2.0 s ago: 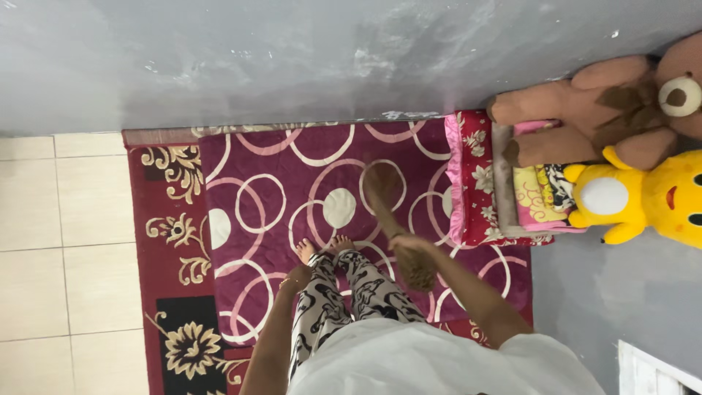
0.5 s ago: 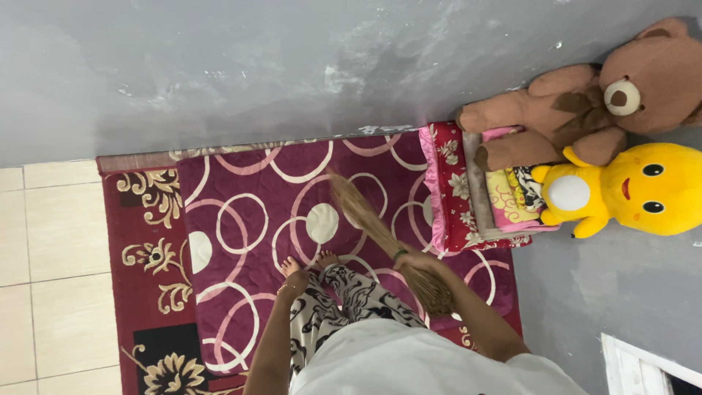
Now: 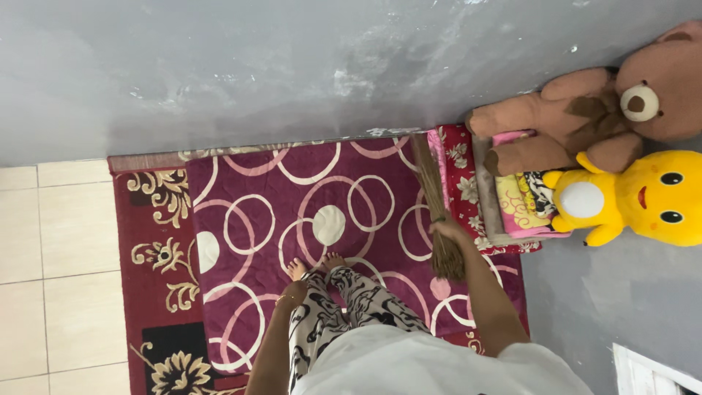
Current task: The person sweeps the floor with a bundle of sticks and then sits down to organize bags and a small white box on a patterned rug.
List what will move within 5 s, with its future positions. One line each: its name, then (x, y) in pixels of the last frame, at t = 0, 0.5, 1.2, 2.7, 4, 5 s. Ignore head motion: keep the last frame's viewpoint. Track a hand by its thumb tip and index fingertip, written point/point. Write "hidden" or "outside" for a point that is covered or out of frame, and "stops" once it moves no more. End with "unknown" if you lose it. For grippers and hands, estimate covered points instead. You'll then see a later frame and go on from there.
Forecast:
stick broom: (437, 207) (374, 215) (427, 214) (340, 215) (287, 246) (304, 238)
left hand: (311, 280)/(310, 284) (309, 280)/(310, 283) (312, 281)/(312, 278) (290, 291)/(291, 292) (278, 293)/(280, 293) (284, 298)/(286, 299)
right hand: (425, 230)/(436, 208) (364, 236)/(369, 223) (416, 238)/(426, 217) (337, 241)/(341, 221) (306, 271)/(296, 235) (332, 258)/(319, 229)

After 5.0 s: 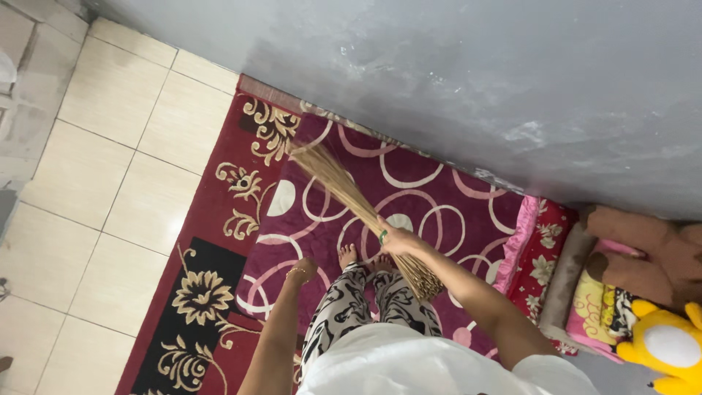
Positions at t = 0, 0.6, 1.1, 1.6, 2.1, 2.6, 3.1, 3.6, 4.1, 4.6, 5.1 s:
stick broom: (366, 216) (349, 209) (355, 168) (342, 183) (359, 200) (394, 207) (371, 219) (444, 250) (409, 255) (388, 258) (463, 286)
left hand: (320, 262)/(319, 263) (321, 260)/(321, 261) (326, 241)/(327, 244) (314, 249)/(315, 252) (328, 246)/(328, 249) (321, 249)/(320, 251) (315, 260)/(315, 258) (321, 260)/(321, 262) (309, 281)/(306, 281) (311, 276)/(310, 276) (315, 277)/(314, 278)
right hand: (385, 248)/(383, 215) (363, 237)/(361, 203) (363, 198)/(365, 164) (357, 213)/(355, 181) (372, 234)/(373, 202) (399, 243)/(406, 208) (381, 248)/(383, 216) (432, 281)/(456, 252) (391, 275)/(394, 273) (386, 294)/(399, 263) (442, 299)/(452, 290)

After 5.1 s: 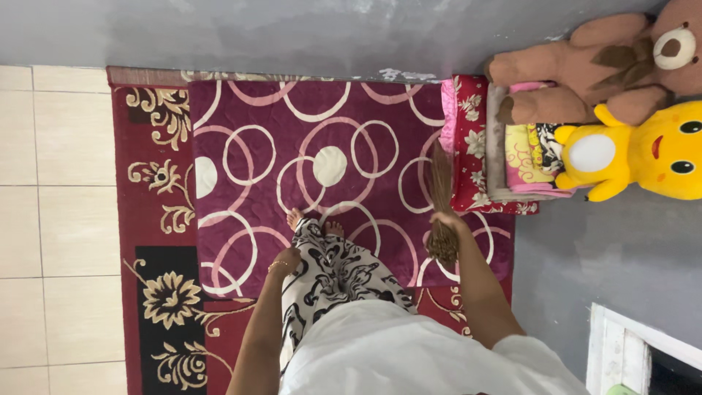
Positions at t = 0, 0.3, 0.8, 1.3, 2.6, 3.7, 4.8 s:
stick broom: (442, 203) (395, 211) (428, 222) (424, 221) (342, 238) (323, 236) (316, 227)
left hand: (302, 250)/(302, 252) (303, 254)/(304, 253) (306, 250)/(307, 250) (303, 264)/(302, 263) (295, 271)/(295, 269) (293, 263)/(295, 263) (288, 258)/(291, 261)
right hand: (425, 222)/(435, 211) (391, 235)/(404, 221) (421, 249)/(436, 220) (409, 238)/(412, 227) (346, 263)/(351, 236) (333, 264)/(335, 230) (335, 253)/(330, 220)

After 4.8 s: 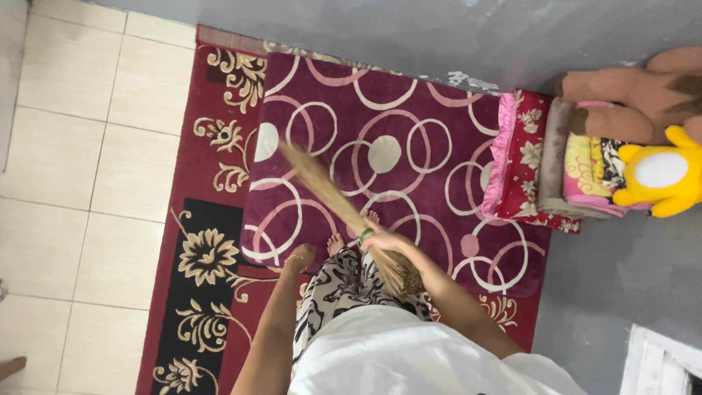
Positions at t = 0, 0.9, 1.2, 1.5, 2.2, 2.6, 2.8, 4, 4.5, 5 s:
stick broom: (352, 219) (350, 213) (389, 171) (371, 182) (381, 159) (333, 191) (340, 194) (360, 169) (325, 195) (350, 163)
left hand: (318, 244)/(318, 248) (321, 239)/(322, 242) (324, 236)/(325, 239) (318, 247)/(319, 250) (318, 235)/(321, 236) (306, 240)/(309, 243) (306, 235)/(308, 238) (300, 238)/(304, 242) (290, 237)/(292, 244) (291, 237)/(294, 241)
right hand: (366, 249)/(366, 216) (363, 239)/(360, 208) (393, 204)/(399, 170) (375, 207)/(376, 176) (382, 191)/(392, 159) (343, 215)/(340, 184) (358, 218)/(355, 187) (362, 201)/(367, 170) (337, 222)/(336, 186) (350, 190)/(355, 166)

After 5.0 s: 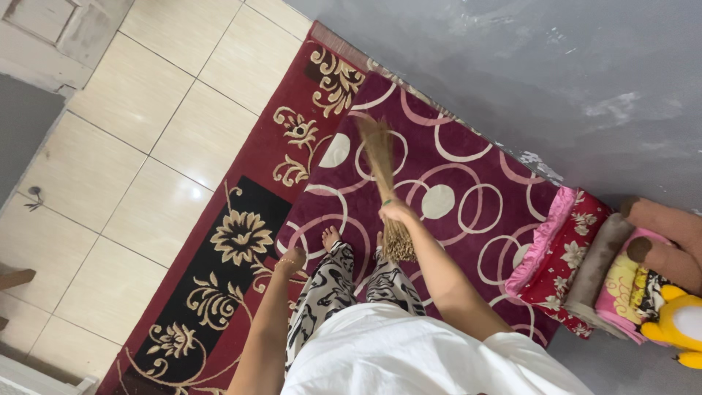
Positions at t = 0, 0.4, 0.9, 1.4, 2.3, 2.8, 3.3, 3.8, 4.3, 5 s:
stick broom: (386, 190) (365, 201) (387, 216) (368, 219) (368, 229) (406, 198) (376, 214) (452, 196) (395, 179) (401, 201)
left hand: (309, 247)/(308, 250) (309, 245)/(309, 252) (315, 248)/(314, 253) (318, 246)/(317, 248) (316, 244)/(314, 247) (318, 241)/(314, 245) (316, 241)/(314, 245) (326, 242)/(323, 245) (325, 253)/(323, 253) (327, 247)/(326, 247)
right hand: (379, 217)/(389, 194) (372, 235)/(379, 202) (380, 242)/(392, 211) (377, 251)/(383, 216) (377, 260)/(383, 225) (399, 228)/(415, 197) (382, 248)/(393, 215) (434, 217)/(457, 195) (384, 204)/(390, 193) (398, 236)/(414, 203)

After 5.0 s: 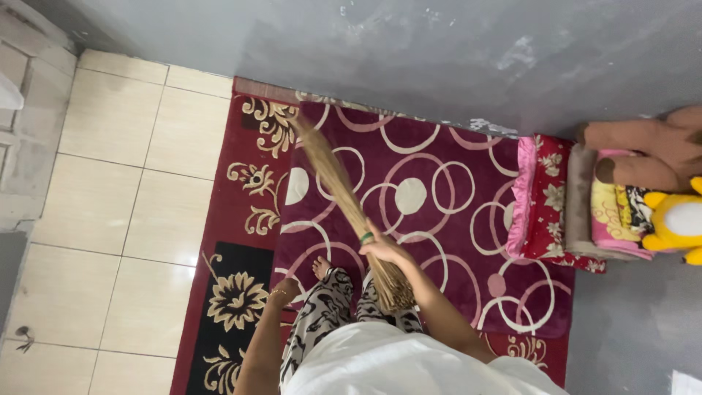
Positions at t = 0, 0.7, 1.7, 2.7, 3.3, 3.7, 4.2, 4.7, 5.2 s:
stick broom: (355, 219) (467, 258) (355, 268) (414, 280) (395, 276) (468, 276) (370, 283) (424, 268) (379, 265)
left hand: (304, 286)/(304, 285) (322, 284)/(321, 287) (326, 294)/(325, 295) (327, 304)/(327, 305) (327, 300)/(330, 296) (330, 308)/(329, 307) (323, 308)/(324, 304) (321, 311)/(321, 306) (313, 316)/(314, 316)
right hand: (363, 253)/(370, 217) (449, 280)/(471, 259) (358, 293)/(366, 264) (397, 297)/(400, 290) (400, 307)/(404, 277) (448, 294)/(457, 277) (372, 315)/(380, 283) (413, 296)/(430, 270) (378, 293)/(387, 269)

